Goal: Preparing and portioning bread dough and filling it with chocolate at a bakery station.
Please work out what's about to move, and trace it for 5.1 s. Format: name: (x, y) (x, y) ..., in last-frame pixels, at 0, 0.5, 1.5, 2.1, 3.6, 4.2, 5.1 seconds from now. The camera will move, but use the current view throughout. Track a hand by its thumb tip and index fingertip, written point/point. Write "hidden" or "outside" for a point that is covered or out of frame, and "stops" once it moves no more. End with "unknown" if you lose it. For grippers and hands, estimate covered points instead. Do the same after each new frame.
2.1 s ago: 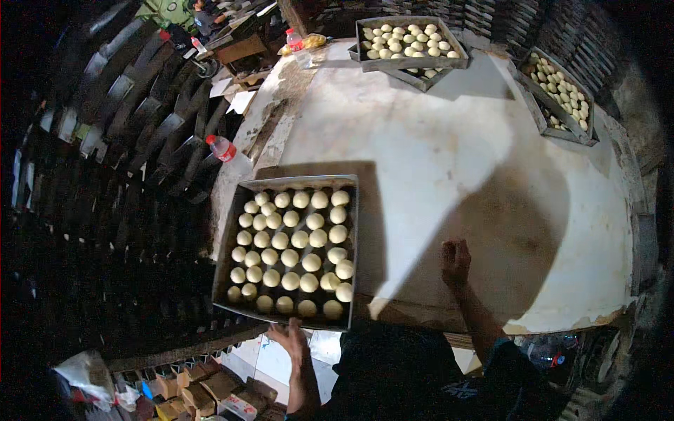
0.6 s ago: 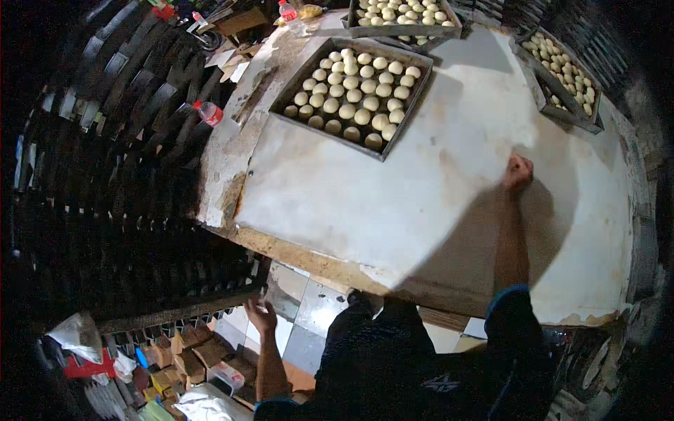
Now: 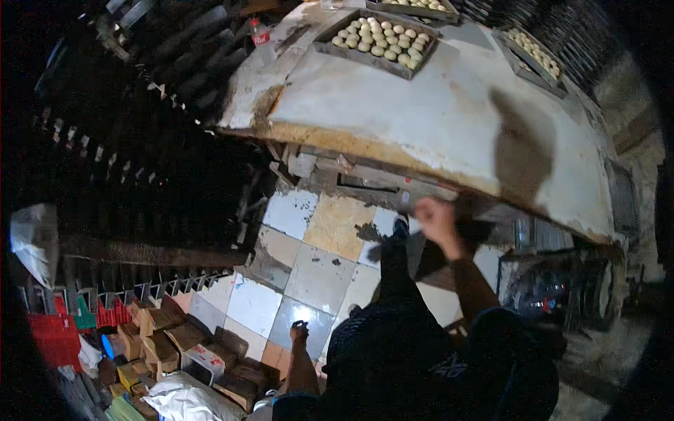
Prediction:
green plastic bag of chocolate filling: hidden hidden hidden hidden hidden (344, 264) (497, 123)
left hand: (305, 321)/(304, 318) (318, 349)/(321, 349) (377, 201)/(376, 201) (417, 199)/(416, 201) (390, 212)/(395, 214) (296, 267)/(302, 275) (466, 81)/(466, 96)
right hand: (420, 210)/(420, 205) (462, 295)/(464, 295) (486, 217)/(487, 217) (491, 221)/(492, 221) (460, 247)/(461, 247) (394, 286)/(396, 285) (496, 199)/(494, 194)

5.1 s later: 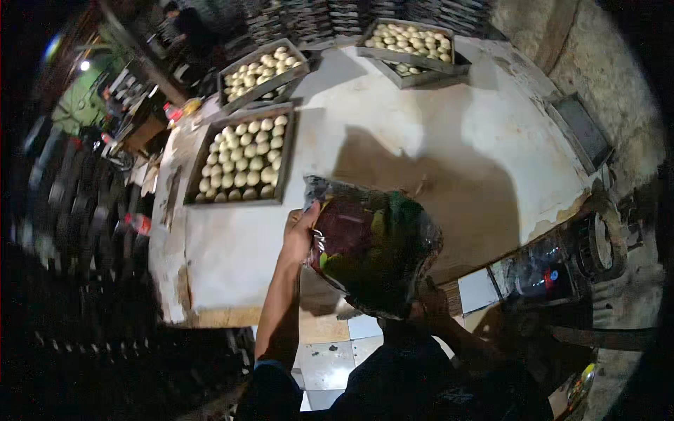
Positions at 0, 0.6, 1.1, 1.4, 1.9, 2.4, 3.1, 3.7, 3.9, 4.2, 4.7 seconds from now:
green plastic bag of chocolate filling: (369, 247) (368, 206) (364, 202) (363, 203) (364, 201) (360, 198) (370, 207) (365, 205) (369, 203) (367, 207) (364, 214)
thin metal spoon: hidden hidden hidden (426, 181) (426, 181) (426, 181) (426, 181) (426, 181) (420, 174) (412, 165) (377, 187)
left hand: (315, 207)/(323, 228) (321, 161)/(316, 158) (335, 278)/(336, 275) (387, 290)/(394, 287) (387, 268)/(392, 263) (384, 250)/(389, 249) (390, 272)/(388, 276) (382, 282)/(384, 278) (377, 279)/(380, 277) (379, 273)/(382, 270) (382, 257)/(383, 258)
right hand: (411, 308)/(409, 300) (381, 287)/(380, 289) (423, 245)/(424, 240) (408, 239)/(410, 237) (401, 243)/(402, 237) (394, 230)/(396, 227) (355, 163)/(356, 161) (396, 156)/(394, 148) (433, 185)/(431, 179) (434, 161)/(439, 159) (330, 197)/(328, 194)

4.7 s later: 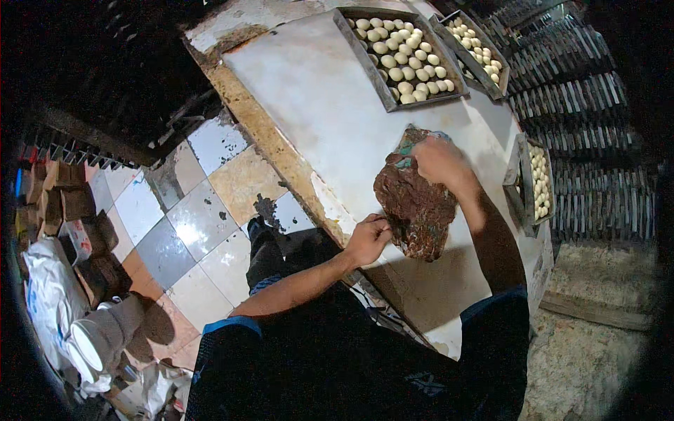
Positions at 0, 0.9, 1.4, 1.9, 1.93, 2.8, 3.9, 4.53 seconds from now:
green plastic bag of chocolate filling: (416, 197) (417, 200) (419, 203) (418, 202) (419, 203) (427, 198) (436, 212) (395, 203)
thin metal spoon: (453, 203) (398, 158) (394, 165) (395, 176) (396, 176) (416, 226) (426, 251) hidden
left hand: (387, 232)/(385, 233) (398, 235)/(394, 235) (399, 237)/(396, 236) (397, 236)/(396, 235) (398, 236)/(397, 235) (374, 243)/(376, 245) (331, 204)/(330, 212) (172, 267)/(172, 277)
right hand: (424, 161)/(424, 157) (413, 152)/(412, 149) (408, 156)/(409, 157) (408, 171)/(410, 169) (408, 172)/(410, 170) (427, 227)/(430, 226) (423, 265)/(426, 253) (323, 202)/(329, 188)

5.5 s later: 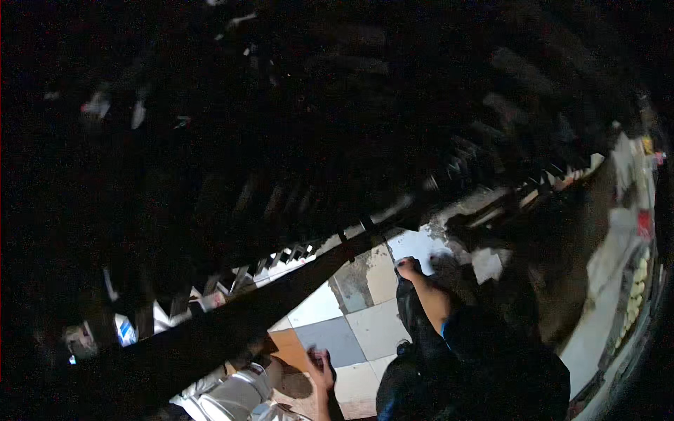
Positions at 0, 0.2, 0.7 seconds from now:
left hand: (332, 347)/(322, 340) (347, 358)/(344, 356) (377, 363)/(374, 362)
right hand: (409, 258)/(414, 257) (411, 232)/(417, 235) (381, 255)/(384, 253)

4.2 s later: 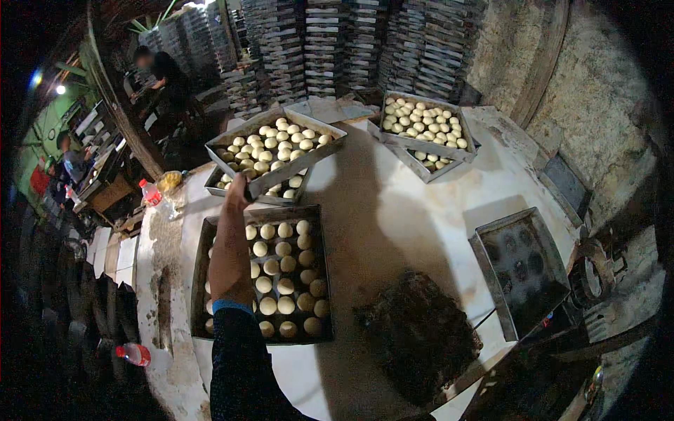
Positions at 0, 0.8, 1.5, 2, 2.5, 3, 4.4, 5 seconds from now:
metal tray of dough balls: (276, 147) outside outside outside outside stops
thin metal spoon: (483, 320) (483, 320) (483, 320) (483, 320) (483, 320) hidden (461, 317) (462, 324)
empty dark metal baking tray: (521, 268) (521, 268) (521, 268) (521, 268) (521, 245) (512, 238) stops
dough ball: hidden hidden hidden hidden hidden hidden (471, 409) (455, 397)
left hand: (244, 166)/(253, 169) outside outside outside outside outside outside/(463, 408) (453, 404)/(441, 396)
right hand: (509, 313)/(500, 313) (479, 359)/(479, 366) (467, 362)/(466, 372) (486, 333)/(487, 321) (505, 289)/(501, 274) (484, 342)/(475, 336) (467, 320)/(465, 312) (481, 320)/(473, 317)

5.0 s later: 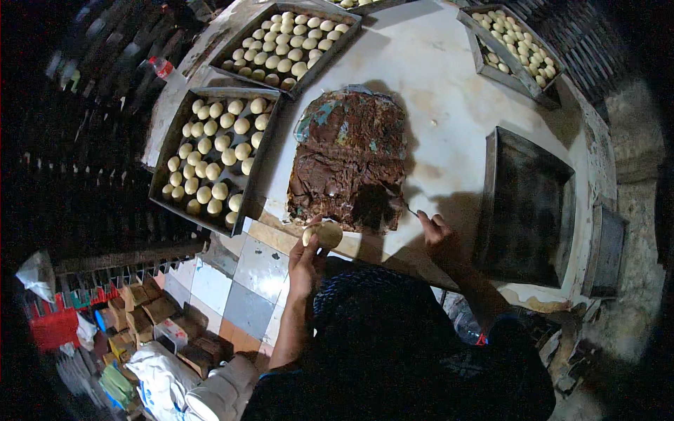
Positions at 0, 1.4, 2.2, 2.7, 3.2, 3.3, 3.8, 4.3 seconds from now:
thin metal spoon: (411, 210) (390, 225) (400, 203) (392, 222) (424, 221) stops
dough ball: (322, 235) (365, 226) (303, 233) (349, 233) (332, 224) (341, 226) (247, 306) (222, 369)
left hand: (312, 235)/(316, 219) (335, 217)/(351, 215) (278, 234)/(293, 220) (325, 226)/(339, 225) (314, 220)/(330, 212) (319, 223)/(333, 210) (246, 320)/(242, 274) (240, 372)/(219, 351)
right hand: (429, 229)/(422, 212) (402, 232)/(396, 225) (425, 213)/(407, 199) (406, 232)/(399, 228) (390, 229)/(389, 216) (370, 228)/(367, 217) (267, 310)/(259, 302) (230, 381)/(222, 373)

